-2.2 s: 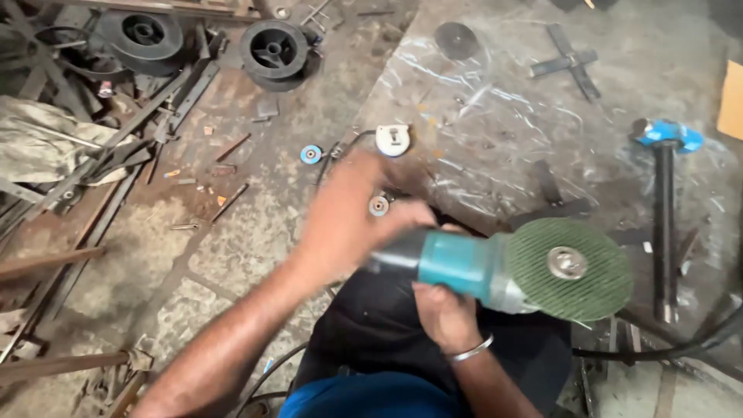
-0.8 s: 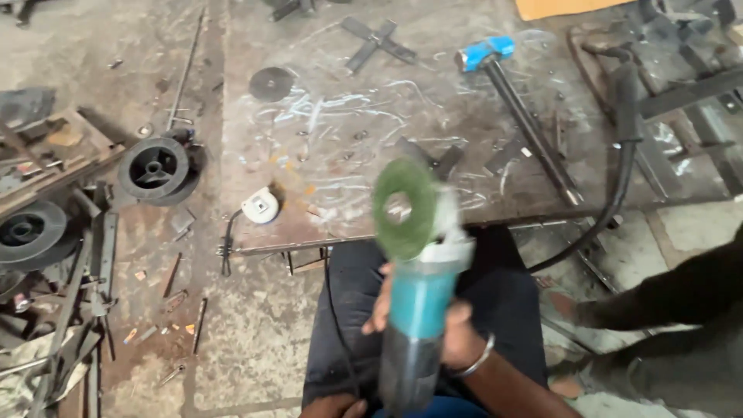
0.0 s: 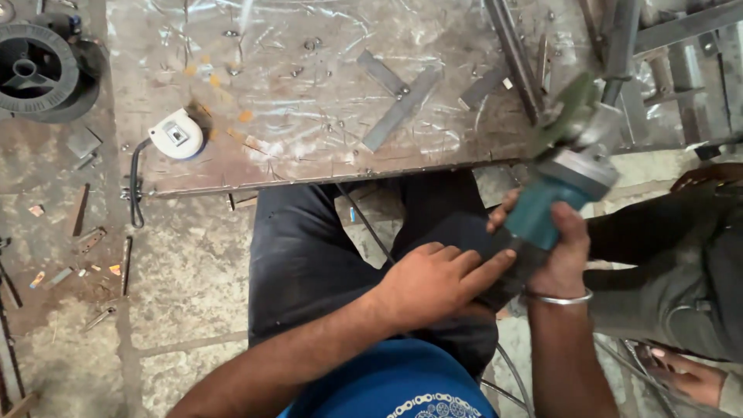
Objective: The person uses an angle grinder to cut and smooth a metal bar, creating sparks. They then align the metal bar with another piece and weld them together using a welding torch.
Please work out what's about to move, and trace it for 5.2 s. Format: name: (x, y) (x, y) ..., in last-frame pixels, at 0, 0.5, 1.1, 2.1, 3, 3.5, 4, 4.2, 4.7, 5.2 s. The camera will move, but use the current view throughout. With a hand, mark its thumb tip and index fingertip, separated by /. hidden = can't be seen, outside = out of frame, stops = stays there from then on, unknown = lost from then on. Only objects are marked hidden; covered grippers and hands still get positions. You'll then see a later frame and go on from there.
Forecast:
teal angle grinder: (546, 203) (522, 160) (489, 90) (480, 99) (482, 112) (483, 114) (477, 119) stops
T-shaped welded metal piece: (401, 99) (401, 99) (417, 83) (410, 88) (412, 97) (415, 98) stops
left hand: (490, 321)/(513, 255) (482, 267)/(473, 203) (405, 125)/(386, 116) (399, 129)/(384, 122) (400, 139)/(385, 129) stops
right hand: (568, 209)/(523, 192) (513, 159)/(512, 142) (466, 109)/(495, 75) (459, 122)/(471, 94) (462, 135)/(485, 101) (466, 141)/(497, 99) (465, 146)/(494, 106) (465, 148)/(493, 108) (466, 150)/(496, 108) (466, 147)/(499, 107)

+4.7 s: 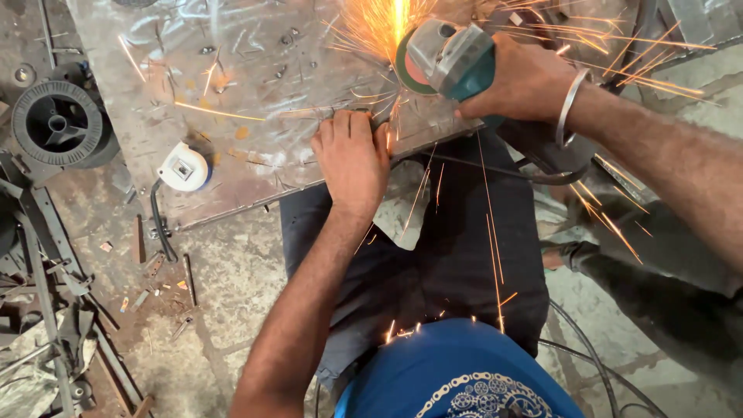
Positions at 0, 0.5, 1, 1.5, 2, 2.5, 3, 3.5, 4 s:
teal angle grinder: (476, 79) (474, 77) (492, 59) (472, 69) (470, 60) (468, 65) (473, 58) (469, 55) (463, 64)
right hand: (464, 117)/(494, 53) (464, 113)/(498, 50) (475, 93)/(519, 39) (459, 103)/(499, 40) (454, 99)/(498, 32) (456, 102)/(499, 39) (456, 97)/(500, 30) (452, 96)/(496, 31) (447, 101)/(491, 39)

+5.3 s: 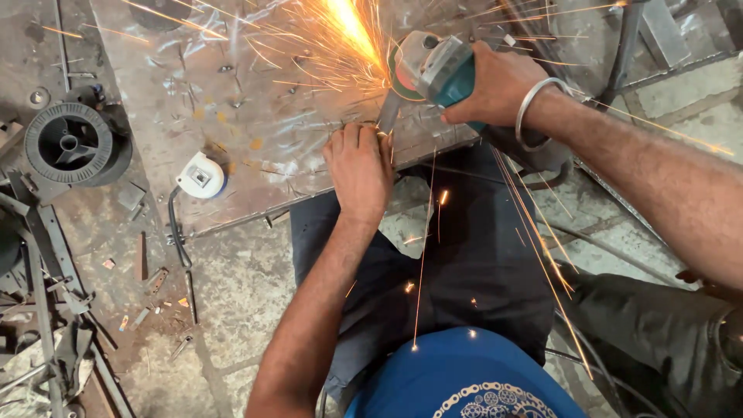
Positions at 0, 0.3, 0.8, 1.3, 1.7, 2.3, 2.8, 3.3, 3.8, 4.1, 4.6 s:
teal angle grinder: (462, 86) (460, 82) (458, 81) (456, 81) (453, 77) (453, 77) (451, 75) (438, 69) (454, 75) (454, 66) (469, 52)
right hand: (449, 121)/(482, 61) (446, 119)/(481, 55) (446, 117)/(481, 54) (442, 116)/(477, 52) (439, 112)/(473, 48) (440, 115)/(475, 47) (436, 112)/(471, 48) (428, 108)/(464, 47) (444, 110)/(482, 49) (442, 107)/(477, 45) (456, 91)/(500, 32)

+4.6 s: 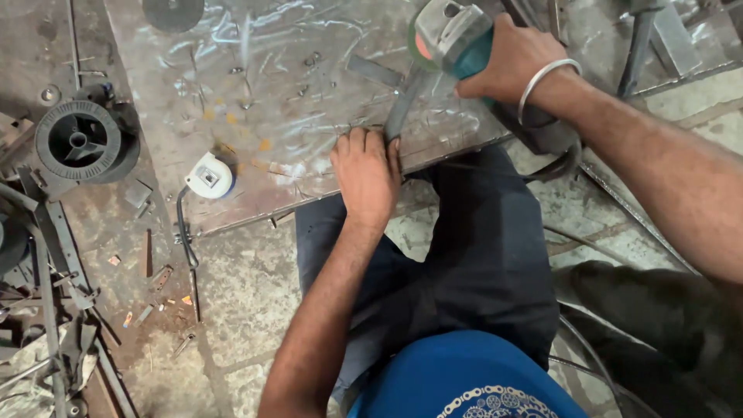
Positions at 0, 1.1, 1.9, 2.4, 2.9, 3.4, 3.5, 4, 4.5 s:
teal angle grinder: (476, 58) (481, 116) outside (53, 104) (163, 27) (204, 76) (202, 84) stops
T-shaped welded metal piece: (405, 88) (415, 120) (415, 120) (415, 120) (415, 120) (415, 120) (415, 120) (419, 129) (420, 103)
left hand: (397, 142)/(382, 135) (492, 248)/(449, 179) (10, 285)/outside (107, 144)/(54, 128) (176, 89)/(115, 28) (248, 122)/(188, 84) (326, 142)/(291, 126) (383, 166)/(364, 151) (363, 130)/(349, 110)
right hand: (461, 96)/(506, 39) (465, 104)/(453, 89) (366, 217)/(332, 162) (467, 236)/(444, 209) (458, 248)/(439, 221) (462, 239)/(452, 219) (470, 189)/(463, 172) (445, 109)/(430, 89) (446, 156)/(461, 132)

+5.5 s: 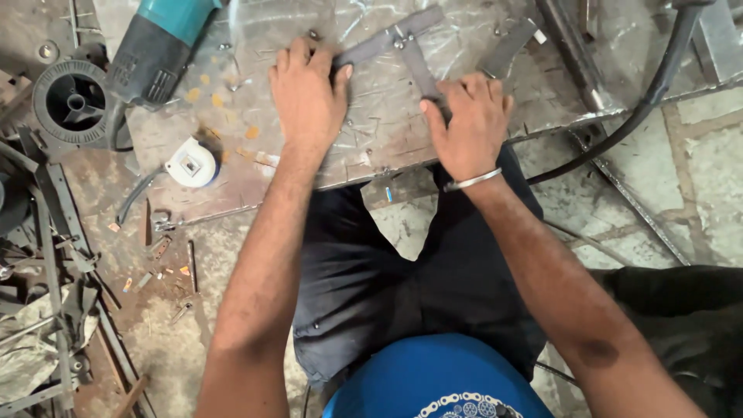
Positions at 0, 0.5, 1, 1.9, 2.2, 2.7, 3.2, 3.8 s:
T-shaped welded metal piece: (397, 38) (387, 32) (368, 44) (384, 56) (392, 63) (387, 63) (396, 68) (390, 68)
short flat metal bar: (509, 48) (509, 48) (509, 48) (509, 48) (509, 48) (509, 48) (509, 48) (507, 84)
left hand: (349, 72)/(335, 55) (369, 87)/(343, 71) (337, 90)/(326, 73) (345, 84)/(335, 55) (361, 96)/(345, 73) (363, 96)/(338, 67) (361, 92)/(338, 71) (356, 94)/(332, 79)
right hand: (425, 105)/(439, 85) (442, 66)/(449, 44) (454, 52)/(465, 28) (454, 53)/(446, 39) (457, 59)/(446, 44) (466, 43)/(462, 6) (513, 72)/(539, 69) (507, 108)/(537, 95)

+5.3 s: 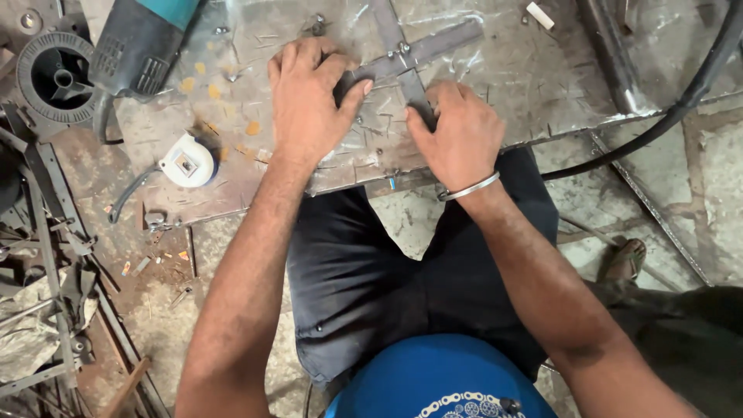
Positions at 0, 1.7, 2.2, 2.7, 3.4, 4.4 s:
T-shaped welded metal piece: (403, 56) (404, 95) (387, 98) (384, 95) (379, 101) (376, 99)
short flat metal bar: (417, 98) (537, 98) stops
white chalk piece: (540, 15) (422, 92) (406, 87) (387, 87) (376, 92) (370, 91)
left hand: (368, 89)/(353, 67) (367, 65)/(360, 62) (361, 76)/(351, 74) stops
right hand: (410, 112)/(432, 100) (444, 112)/(452, 112) (439, 116)/(447, 111) (422, 117)/(431, 116) (412, 119)/(420, 118) (407, 120)/(414, 115)

